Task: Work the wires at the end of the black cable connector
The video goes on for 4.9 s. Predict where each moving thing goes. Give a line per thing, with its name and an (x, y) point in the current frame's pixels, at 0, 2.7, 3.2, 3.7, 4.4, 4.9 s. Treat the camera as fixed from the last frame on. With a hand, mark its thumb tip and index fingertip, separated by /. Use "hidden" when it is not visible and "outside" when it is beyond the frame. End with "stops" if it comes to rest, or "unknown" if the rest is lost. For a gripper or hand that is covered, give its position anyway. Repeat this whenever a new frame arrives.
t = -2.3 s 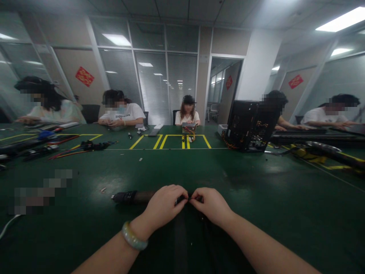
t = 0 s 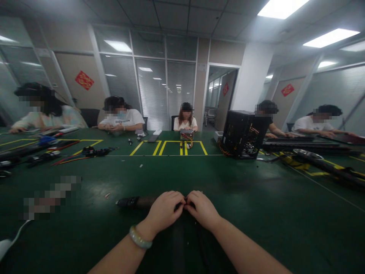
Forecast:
black cylindrical connector with cable: (159, 203) hidden hidden hidden (153, 201) (152, 199)
left hand: (182, 205)/(185, 205) (176, 204)/(179, 204) (177, 204)/(180, 202) (179, 204)/(182, 191) (177, 197)/(178, 182) (178, 201)/(179, 190)

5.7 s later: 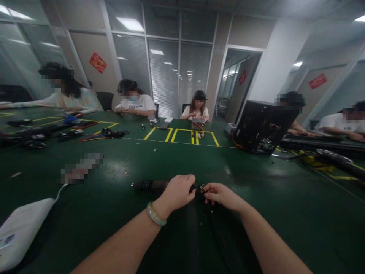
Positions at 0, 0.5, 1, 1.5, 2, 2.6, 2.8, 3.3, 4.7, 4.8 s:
left hand: (194, 190)/(195, 186) (196, 190)/(197, 190) (196, 191)/(198, 191) (196, 190)/(199, 188) (199, 189)/(199, 188) (198, 190)/(200, 190) (197, 192)/(200, 191) (142, 158)/(132, 153) (196, 192)/(198, 187) (196, 192)/(198, 188)
right hand: (203, 195)/(202, 194) (204, 195)/(205, 197) (203, 188)/(203, 190) (203, 194)/(204, 195) (202, 191)/(202, 192) (200, 190)/(200, 193) stops

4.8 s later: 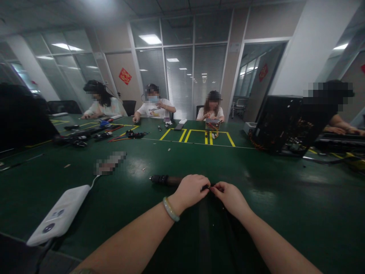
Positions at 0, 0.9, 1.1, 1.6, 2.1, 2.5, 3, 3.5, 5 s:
right hand: (212, 188)/(213, 192) (218, 194)/(217, 194) (219, 193)/(217, 193) stops

